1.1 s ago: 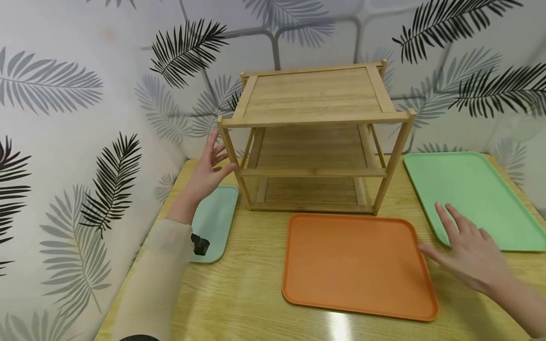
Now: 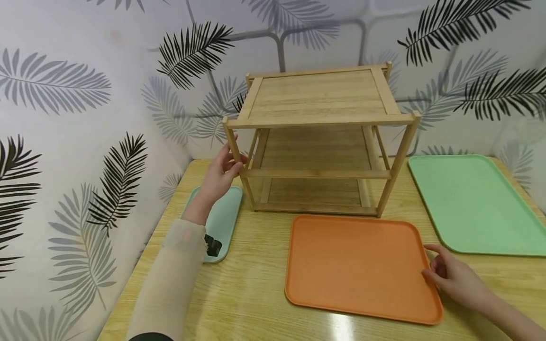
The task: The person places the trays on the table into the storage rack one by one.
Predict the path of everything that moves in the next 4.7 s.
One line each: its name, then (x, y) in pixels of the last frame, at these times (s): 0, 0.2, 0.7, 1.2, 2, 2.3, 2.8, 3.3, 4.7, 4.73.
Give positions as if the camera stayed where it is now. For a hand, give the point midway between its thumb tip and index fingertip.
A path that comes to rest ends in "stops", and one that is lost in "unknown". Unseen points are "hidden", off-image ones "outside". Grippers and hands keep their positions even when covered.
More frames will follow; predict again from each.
orange tray: (361, 266) (361, 265) (360, 264) (359, 262) (359, 250) (358, 232) (350, 186) (347, 118) (337, 100) (337, 100)
right hand: (411, 251) (412, 249) (413, 244) (412, 239) (422, 226) (429, 210) (435, 166) (436, 97) (417, 90) (419, 92)

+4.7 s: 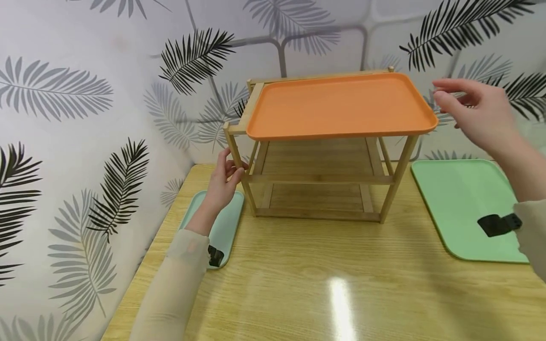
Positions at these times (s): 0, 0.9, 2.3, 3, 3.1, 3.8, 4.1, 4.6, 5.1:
orange tray: (338, 105) (328, 103) (313, 94) stops
large green tray: (479, 207) (479, 207) (479, 207) (479, 207) (479, 207) (474, 221) (462, 228) (443, 242) (437, 261)
right hand: (421, 97) (394, 131) (404, 116) (442, 237) (443, 243) (421, 255) (400, 257) (372, 260) (354, 260)

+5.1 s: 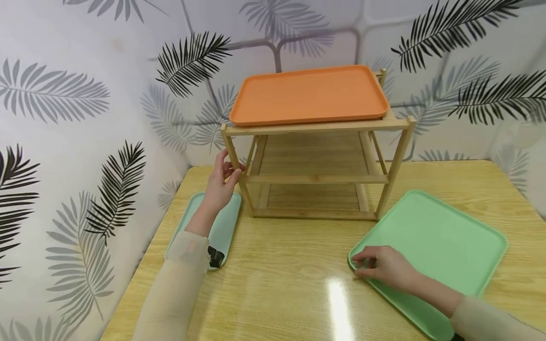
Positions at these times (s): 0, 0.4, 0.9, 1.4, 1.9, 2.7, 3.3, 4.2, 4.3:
large green tray: (431, 257) (427, 257) (429, 256) (425, 263) (418, 269) (392, 264) (361, 259) (324, 213) (322, 209)
right hand: (350, 258) (419, 205) (442, 207) (446, 215) (446, 224) (440, 233) (423, 235) (389, 196) (386, 193)

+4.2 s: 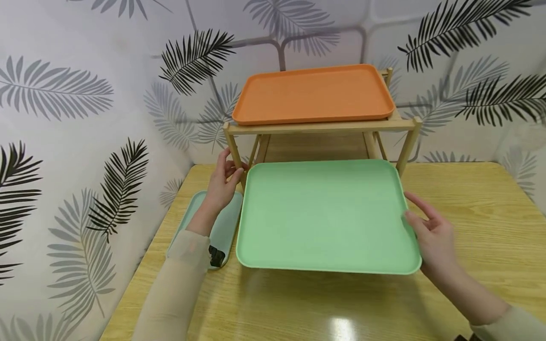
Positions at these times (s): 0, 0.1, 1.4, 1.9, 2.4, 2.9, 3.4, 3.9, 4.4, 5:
large green tray: (327, 214) (325, 209) (318, 183) (317, 179) (319, 167) (316, 157) (316, 151) stops
right hand: (394, 198) (391, 195) (373, 201) (373, 201) (375, 197) (368, 186) (362, 178) (361, 172) (385, 180) (409, 130)

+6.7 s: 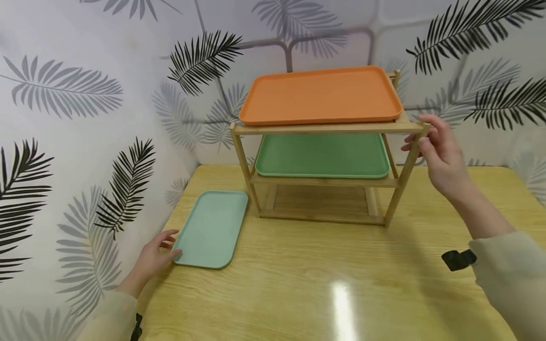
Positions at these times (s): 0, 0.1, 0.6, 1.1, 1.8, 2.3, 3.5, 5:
small pale blue tray: (212, 227) (211, 228) (214, 236) (211, 253) (234, 264) (251, 266) (317, 220) (319, 216)
left hand: (188, 235) (189, 238) (185, 241) (182, 242) (206, 237) (226, 228) (276, 208) (310, 250)

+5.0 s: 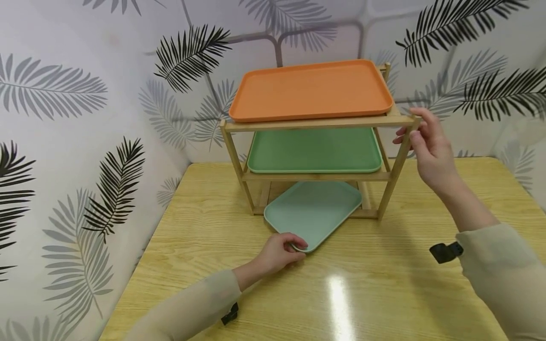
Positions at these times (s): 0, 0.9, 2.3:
small pale blue tray: (312, 212) (311, 203) (313, 189)
left hand: (304, 246) (285, 229) (284, 205)

